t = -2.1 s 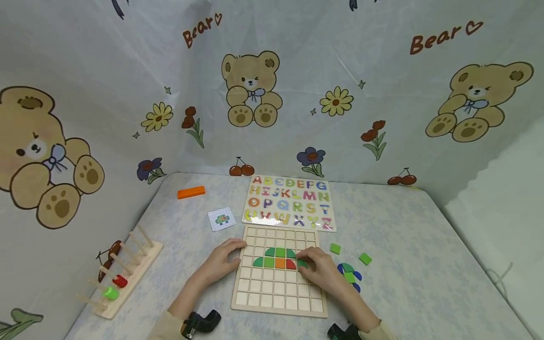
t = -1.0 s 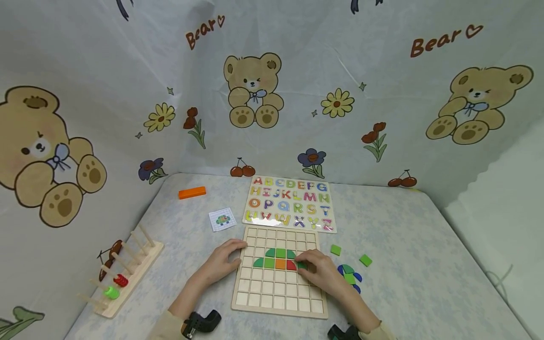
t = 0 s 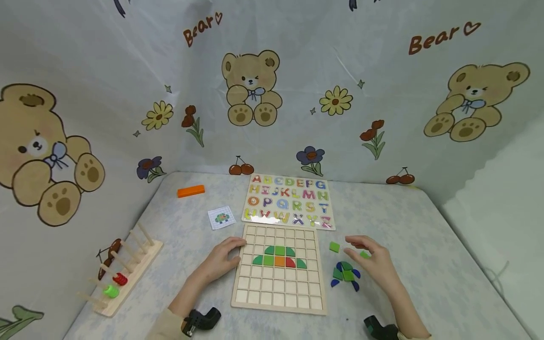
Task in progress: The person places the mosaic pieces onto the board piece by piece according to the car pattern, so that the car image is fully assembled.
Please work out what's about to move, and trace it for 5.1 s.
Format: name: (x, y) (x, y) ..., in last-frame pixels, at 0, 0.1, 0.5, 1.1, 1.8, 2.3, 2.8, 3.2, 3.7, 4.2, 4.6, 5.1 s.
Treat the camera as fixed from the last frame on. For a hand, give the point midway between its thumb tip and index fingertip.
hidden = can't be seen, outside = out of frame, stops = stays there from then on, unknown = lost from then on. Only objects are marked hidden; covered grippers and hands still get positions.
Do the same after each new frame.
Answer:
dark green quarter-circle tile: (346, 265) (346, 265) (346, 265) (346, 265) (343, 253) stops
right hand: (349, 246) (357, 247) (371, 253) (347, 266) (344, 254) (343, 252) (345, 253) (346, 254) (345, 251) (350, 252) (347, 254) (343, 253)

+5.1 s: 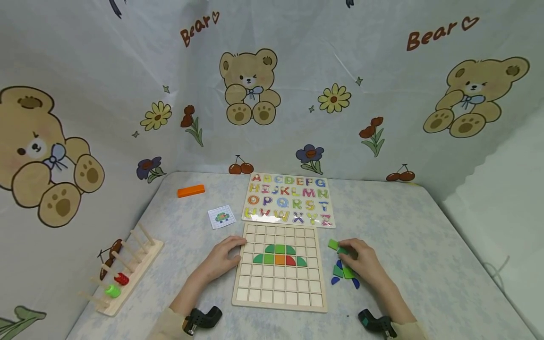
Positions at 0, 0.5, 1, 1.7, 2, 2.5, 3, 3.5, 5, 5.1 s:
dark green quarter-circle tile: (343, 251) (344, 253) (343, 254) (342, 246) (326, 245) (286, 250) (263, 258) (258, 267) stops
right hand: (343, 251) (346, 252) (350, 255) (348, 247) (332, 245) (289, 252) (266, 261) (262, 269) (259, 272) (259, 272)

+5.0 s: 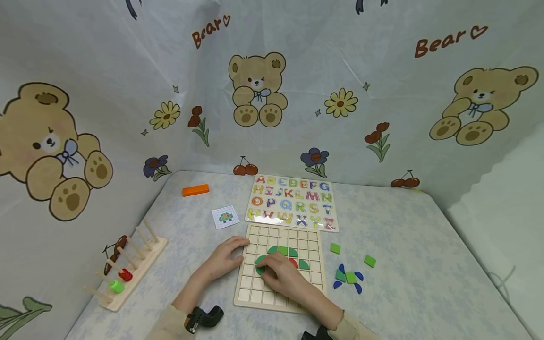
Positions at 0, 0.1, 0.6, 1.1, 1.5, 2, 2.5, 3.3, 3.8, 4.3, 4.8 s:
light green square tile: (335, 248) (335, 248) (335, 248) (335, 248) (335, 248) (335, 248) (335, 248) (334, 248) (335, 247) (333, 240) (306, 244)
right hand: (262, 273) (262, 273) (261, 272) (262, 273) (262, 272) (285, 249) (339, 235) (343, 245) (342, 248) (339, 242) (312, 244)

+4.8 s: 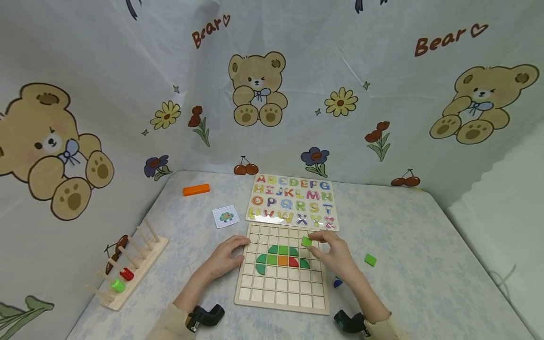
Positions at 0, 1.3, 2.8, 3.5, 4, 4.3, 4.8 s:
light green square tile: (306, 243) (271, 270) stops
right hand: (313, 243) (275, 270) (276, 268) (359, 250) (381, 255) (378, 260) (378, 262)

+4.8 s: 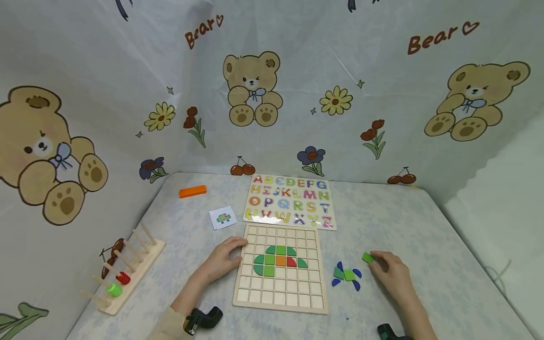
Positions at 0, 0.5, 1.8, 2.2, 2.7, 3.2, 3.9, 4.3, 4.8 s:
light green square tile: (367, 257) (367, 253) (293, 251) (284, 261) (281, 271) stops
right hand: (376, 260) (374, 254) (300, 254) (289, 263) (286, 272) (285, 274) (283, 275) (286, 272) (329, 264)

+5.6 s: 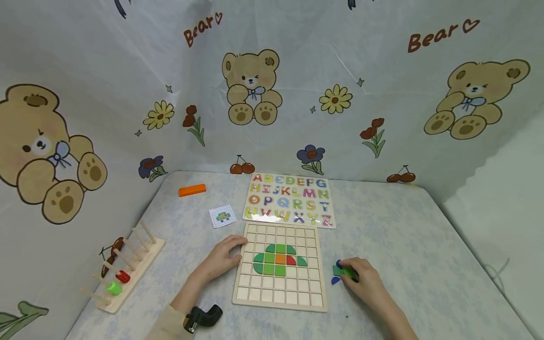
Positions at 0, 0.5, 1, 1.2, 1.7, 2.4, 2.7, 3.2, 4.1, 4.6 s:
light green square tile: (349, 272) (349, 272) (350, 273) (349, 272) (347, 271) (330, 258) (312, 257) (296, 266) (291, 271) (291, 272)
right hand: (344, 272) (346, 271) (352, 274) (351, 272) (352, 272) (336, 260) (318, 260) (301, 268) (296, 273) (294, 273)

